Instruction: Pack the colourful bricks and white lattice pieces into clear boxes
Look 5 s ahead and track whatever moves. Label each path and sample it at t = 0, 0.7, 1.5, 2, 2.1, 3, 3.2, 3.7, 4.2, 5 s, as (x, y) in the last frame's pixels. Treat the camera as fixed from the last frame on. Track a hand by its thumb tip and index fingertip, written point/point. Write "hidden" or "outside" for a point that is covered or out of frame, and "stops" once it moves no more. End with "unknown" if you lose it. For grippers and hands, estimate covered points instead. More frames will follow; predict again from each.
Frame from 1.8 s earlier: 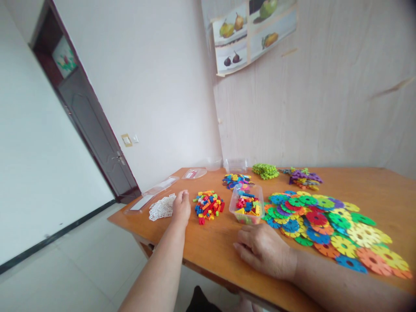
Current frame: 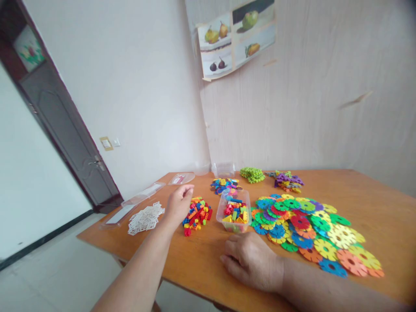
small yellow brick: hidden hidden hidden hidden hidden (202, 187) (220, 186) (239, 200) stops
left hand: (192, 190)/(194, 187) (181, 207)/(186, 203) (203, 194)/(204, 191) (189, 191)/(191, 188) (184, 196)/(187, 192) (201, 186)/(203, 185) (221, 186)/(223, 185) (196, 185)/(199, 184) (194, 202)/(194, 200) (219, 190)/(222, 189)

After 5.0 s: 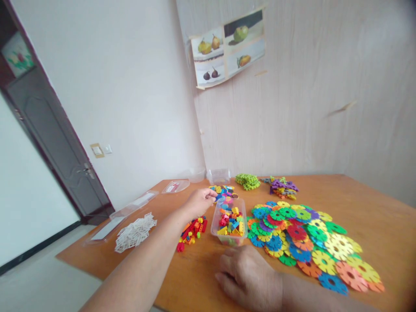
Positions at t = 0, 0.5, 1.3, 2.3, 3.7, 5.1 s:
left hand: (214, 200)/(217, 198) (182, 206)/(185, 205) (180, 209)/(181, 209) (188, 202)/(190, 201) (188, 202)/(189, 203) (229, 240)/(229, 241)
right hand: (222, 279)/(228, 282) (223, 279)/(228, 282) (222, 278)/(229, 282) (222, 278)/(228, 281) (222, 280)/(229, 281) (256, 210)/(261, 222)

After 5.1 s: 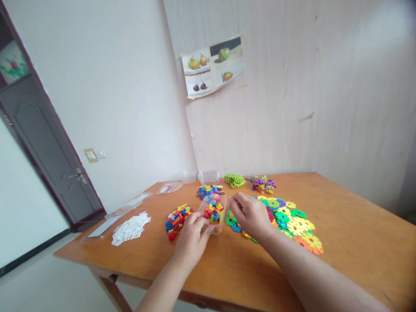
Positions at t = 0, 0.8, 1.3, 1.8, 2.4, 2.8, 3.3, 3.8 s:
left hand: (212, 227)/(212, 228) (208, 215)/(216, 214) (209, 203)/(214, 206) (214, 202)/(218, 203) (189, 199)/(190, 199) unknown
right hand: (232, 201)/(237, 210) (230, 209)/(234, 216) (232, 209)/(235, 216) (233, 222)/(225, 218) (229, 226)/(222, 226) stops

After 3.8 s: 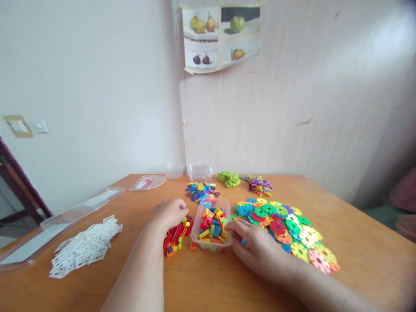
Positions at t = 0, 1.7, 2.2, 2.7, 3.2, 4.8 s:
left hand: (186, 211)/(185, 213) (186, 210)/(189, 209) (192, 195)/(191, 192) (188, 212)/(191, 210) (191, 208)/(192, 210) (183, 208)/(183, 208)

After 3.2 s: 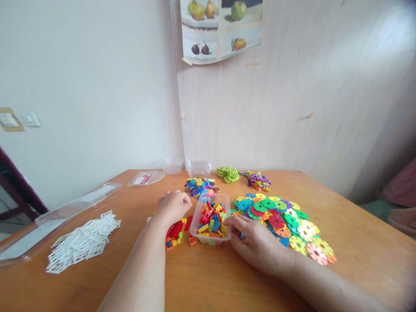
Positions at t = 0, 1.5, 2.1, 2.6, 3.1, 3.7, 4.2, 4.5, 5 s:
left hand: (190, 203)/(190, 206) (182, 204)/(182, 203) (181, 204)/(182, 204) (195, 194)/(194, 196) (185, 203)/(184, 204) (200, 193)/(200, 194) (191, 217)/(192, 214) (190, 221)/(188, 219) (190, 218)/(190, 217)

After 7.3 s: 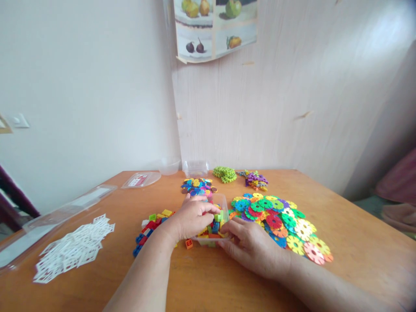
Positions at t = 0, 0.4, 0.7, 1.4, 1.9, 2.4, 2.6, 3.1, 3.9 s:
left hand: (211, 215)/(220, 213) (213, 218)/(220, 222) (210, 216)/(215, 218) (203, 202)/(206, 205) (188, 198)/(191, 199) (202, 211)/(210, 211) (206, 211)/(214, 210) (208, 210)/(215, 211) (179, 217)/(182, 212)
right hand: (225, 243)/(225, 240) (225, 241)/(223, 232) (226, 240)/(225, 234) (236, 218)/(232, 211) (225, 239)/(223, 228) (225, 240)/(224, 241) (225, 240)/(224, 240) (225, 240)/(224, 240) (226, 236)/(224, 236)

